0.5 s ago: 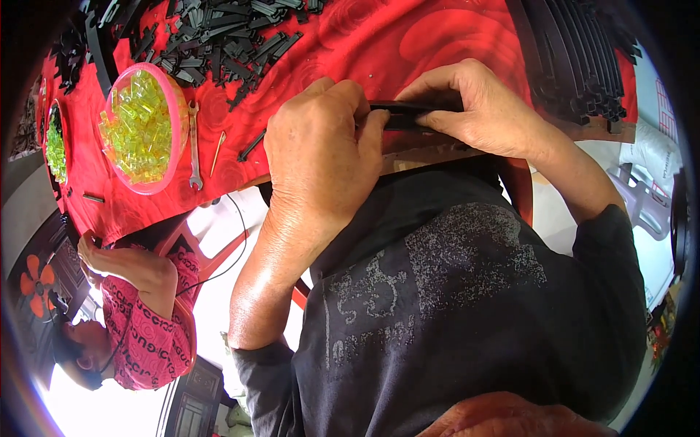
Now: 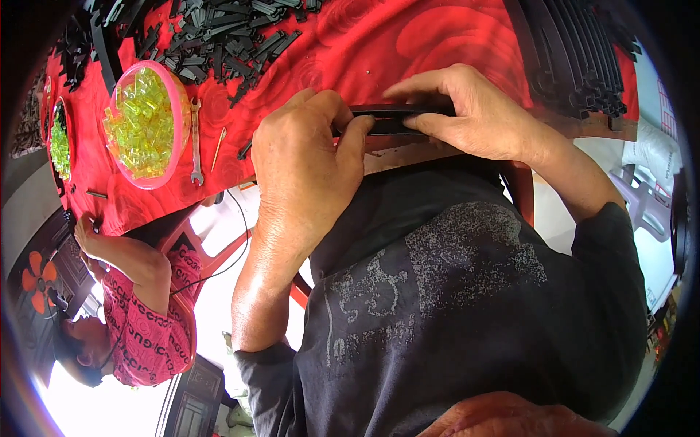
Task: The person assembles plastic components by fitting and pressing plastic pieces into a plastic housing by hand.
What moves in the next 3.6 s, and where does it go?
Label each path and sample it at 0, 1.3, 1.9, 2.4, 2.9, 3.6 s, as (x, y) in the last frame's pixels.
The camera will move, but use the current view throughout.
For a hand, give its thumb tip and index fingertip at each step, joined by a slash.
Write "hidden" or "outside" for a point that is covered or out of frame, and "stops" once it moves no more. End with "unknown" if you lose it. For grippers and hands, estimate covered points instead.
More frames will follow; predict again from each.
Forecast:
long black plastic housing: (377, 120) (423, 119) (429, 114) (422, 110) (418, 105) (411, 100)
left hand: (359, 127)/(340, 130) (409, 117)/(387, 120) (411, 116)/(389, 118) (404, 114)/(386, 115) (392, 112)/(381, 116) (388, 107)/(375, 113)
right hand: (413, 120)/(393, 103) (448, 121)/(427, 106) (447, 116)/(431, 100) (438, 114)/(430, 104) (433, 108)/(426, 98) (433, 106)/(419, 95)

